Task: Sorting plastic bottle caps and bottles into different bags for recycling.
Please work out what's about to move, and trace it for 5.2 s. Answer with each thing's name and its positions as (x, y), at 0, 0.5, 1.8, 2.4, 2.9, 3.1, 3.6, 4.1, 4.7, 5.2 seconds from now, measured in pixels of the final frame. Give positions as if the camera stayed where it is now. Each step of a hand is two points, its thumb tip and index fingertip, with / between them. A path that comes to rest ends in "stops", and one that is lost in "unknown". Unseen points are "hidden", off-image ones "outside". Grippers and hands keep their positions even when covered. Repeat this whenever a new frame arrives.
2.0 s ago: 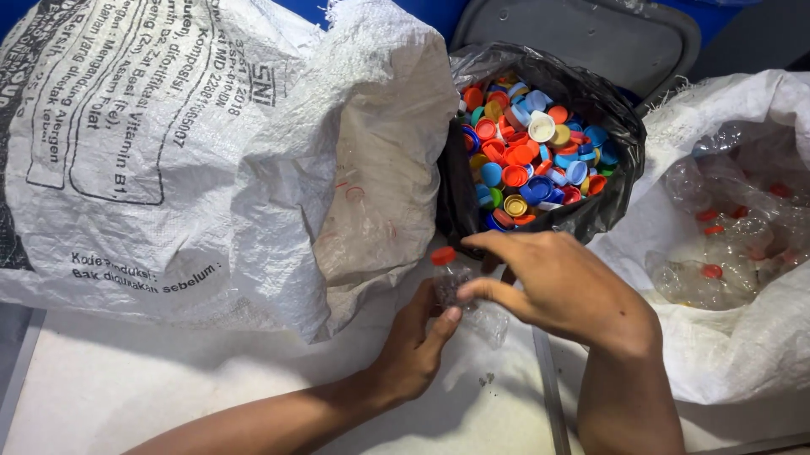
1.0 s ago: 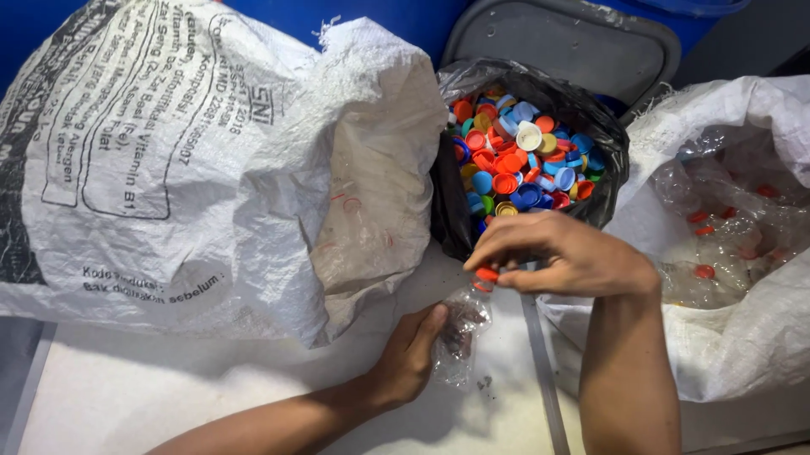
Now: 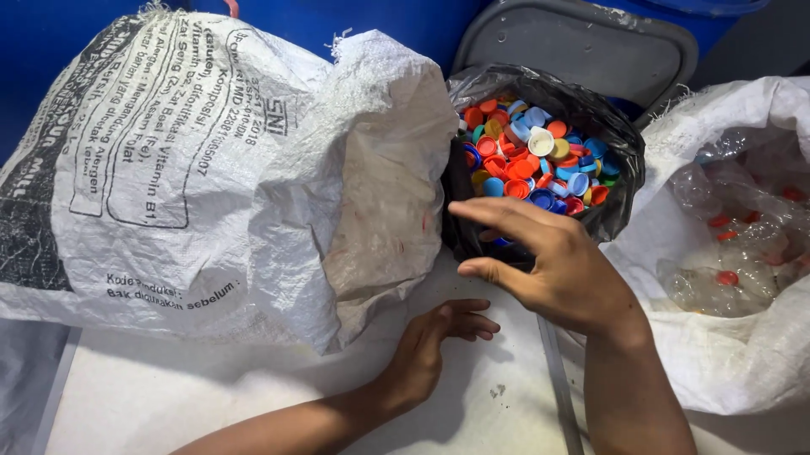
clear bottle with orange neck ring: hidden hidden (709, 271) (718, 188) (528, 294) (509, 295) (503, 301) (493, 292) (379, 208) (355, 184)
large white bottle cap: hidden hidden (700, 276) (788, 201) (596, 255) (570, 246) (553, 204) (539, 166) stops
left hand: (446, 302)/(487, 304) (451, 303)/(473, 285) (469, 312)/(474, 289) (471, 314)/(475, 289) (499, 361)/(465, 271) (491, 345)/(472, 288) (473, 330)/(487, 335) (474, 324)/(485, 324) (451, 308)/(416, 255) (447, 295)/(444, 273)
right hand: (469, 267)/(463, 202) (670, 217)/(695, 176) (675, 264)/(705, 223) (729, 201)/(777, 191) (546, 254)/(577, 235) (519, 235)/(572, 257) (555, 259)/(542, 232) (530, 272)/(512, 205) (404, 237)/(419, 204) (370, 246)/(367, 209)

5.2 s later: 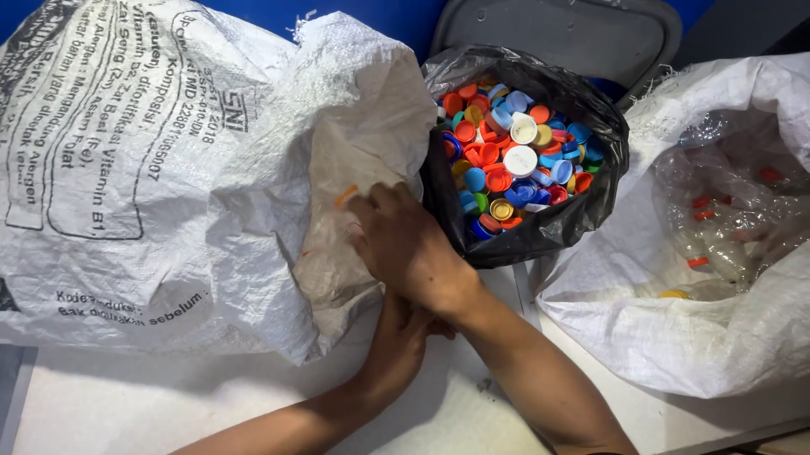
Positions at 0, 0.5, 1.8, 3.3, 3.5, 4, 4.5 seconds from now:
clear bottle with red neck ring: hidden hidden (663, 196) (481, 293) (484, 298) (502, 254) (386, 211)
left hand: (432, 294)/(428, 270) (438, 311)/(430, 277) (472, 340)/(444, 267) (462, 314)/(467, 333) (467, 317)/(469, 332) (479, 337)/(472, 304) (456, 313)/(408, 251)
right hand: (351, 247)/(346, 208) (397, 272)/(391, 236) (749, 195)/(733, 189) (552, 207)/(548, 169) (535, 264)/(515, 227) (564, 253)/(559, 224) (432, 228)/(427, 208)

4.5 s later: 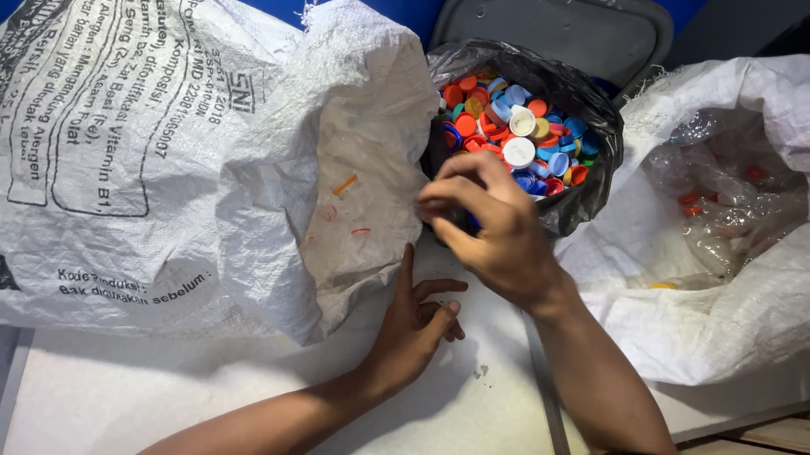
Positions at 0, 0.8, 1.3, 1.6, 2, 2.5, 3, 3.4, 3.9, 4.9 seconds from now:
clear bottle with red neck ring: (386, 202) (364, 188) (351, 179) stops
clear bottle with red neck ring: hidden hidden hidden hidden hidden (698, 240) (675, 196) (541, 268) (456, 307) (469, 315)
red-orange bottle cap: hidden hidden hidden hidden hidden (656, 235) (712, 166) (595, 236) (476, 272) hidden
left hand: (452, 305)/(406, 245) (447, 307)/(416, 251) (449, 309)/(427, 254) (452, 312)/(432, 258) (455, 314)/(434, 261) (456, 313)/(436, 262) (458, 316)/(444, 264) (482, 352)/(458, 267) (481, 335)/(459, 282) (491, 354)/(473, 281)
right hand: (430, 219)/(426, 199) (354, 177)/(332, 153) (656, 152)/(652, 144) (736, 172)/(739, 171) (678, 223)/(708, 211) (652, 247)/(675, 220) (685, 176)/(712, 166) (562, 234)/(605, 245) (449, 272)/(497, 274) (502, 304)/(484, 275)

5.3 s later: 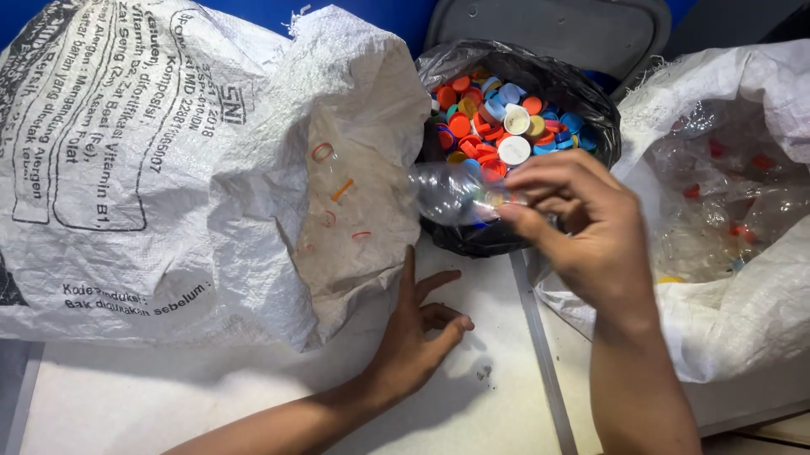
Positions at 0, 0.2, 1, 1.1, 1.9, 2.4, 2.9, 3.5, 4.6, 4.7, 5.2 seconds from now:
clear bottle with red neck ring: (453, 195) (380, 177) (317, 143) (317, 143) (317, 143) (317, 143) (317, 143) (317, 143) hidden hidden hidden
clear bottle with yellow neck ring: hidden hidden hidden hidden (660, 222) (501, 299) (476, 327) (468, 310) (456, 202) (391, 212) (349, 201)
yellow bottle cap: hidden hidden hidden hidden (612, 214) (537, 270) (529, 259) (518, 246) (487, 145) stops
left hand: (463, 321)/(407, 248) (447, 305)/(395, 251) (446, 303)/(418, 248) (446, 302)/(420, 249) (451, 305)/(441, 261) (435, 284)/(477, 293) (461, 325)/(478, 304) (439, 292)/(443, 318) (406, 267)/(423, 251) (416, 273)/(417, 246) (419, 270)/(440, 264)
right hand: (503, 214)/(509, 190) (429, 209)/(429, 181) (666, 143)/(663, 144) (695, 190)/(707, 181) (696, 229)/(713, 215) (442, 367)/(437, 342) (482, 284)/(481, 264) (516, 263)/(503, 242) (499, 231)/(505, 194) (440, 244)/(444, 211) (298, 214)/(297, 177)

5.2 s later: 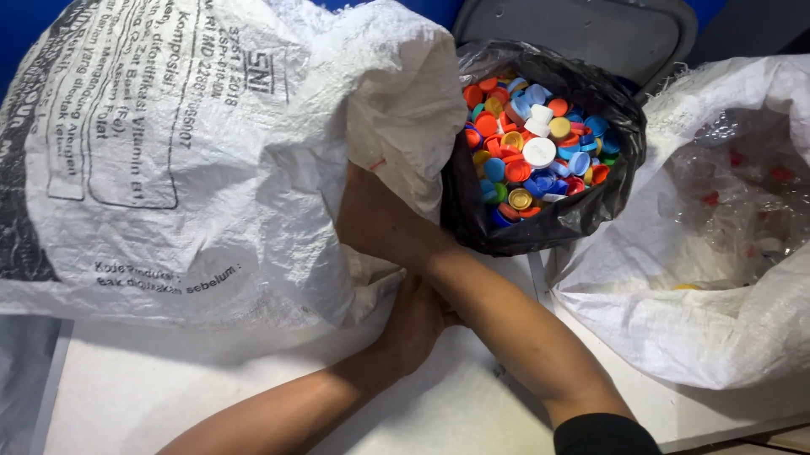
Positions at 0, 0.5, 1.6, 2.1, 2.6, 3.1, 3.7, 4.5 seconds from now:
clear bottle with yellow neck ring: (373, 191) (337, 182) (337, 182) (337, 182) (337, 182) (337, 182) hidden hidden
tall crumpled clear bottle: hidden hidden (612, 261) (484, 322) (465, 334) (451, 308) (497, 208) hidden
red bottle cap: hidden hidden hidden (534, 233) (528, 242) (568, 197) hidden hidden
left hand: (438, 262)/(459, 257) (448, 284)/(458, 260) (459, 283)/(487, 290) (484, 311)/(512, 285) (471, 316)/(502, 301) (451, 287)/(501, 304) (414, 247)/(459, 250) (443, 257)/(486, 277)
right hand: (319, 204)/(319, 166) (618, 208)/(611, 168) (608, 270)/(595, 234) (534, 254)/(533, 226) (519, 244)/(518, 240) (577, 207)/(565, 185) (545, 215)/(546, 186) (429, 228)/(424, 186)

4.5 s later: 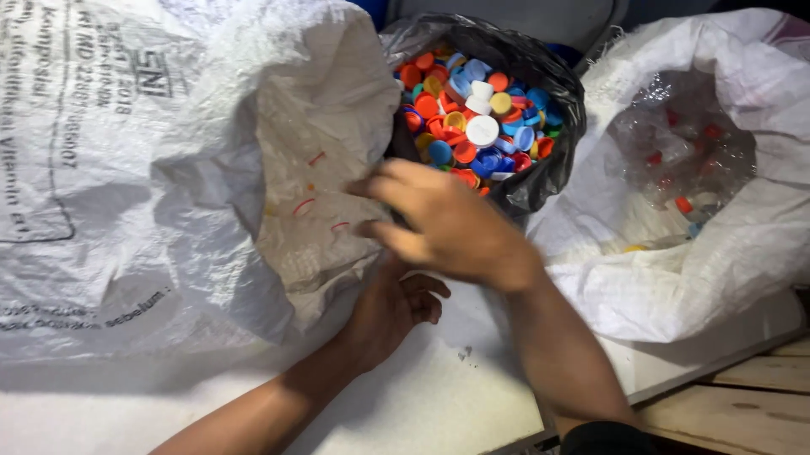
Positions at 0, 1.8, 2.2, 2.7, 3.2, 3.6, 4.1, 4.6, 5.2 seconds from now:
large clear bottle with green neck ring: hidden (522, 210) (491, 246) (476, 233) (465, 237) (434, 150) (283, 156) (328, 158) (328, 158)
teal bottle cap: hidden (655, 175) (612, 166) (559, 156) (438, 64) stops
left hand: (393, 255)/(438, 271) (459, 318)/(420, 234) (461, 321)/(404, 229) (415, 287)/(445, 292) (420, 291)/(439, 306) (383, 254)/(357, 233) (375, 256)/(377, 226) (408, 267)/(419, 242) (416, 274)/(407, 237)
right hand: (366, 229)/(357, 185) (668, 164)/(668, 131) (564, 183)/(592, 195) (556, 175)/(547, 149) (555, 156)/(533, 96) (541, 155)/(562, 136) (303, 163)/(269, 135) (653, 62)/(645, 66) (652, 157)/(662, 152)

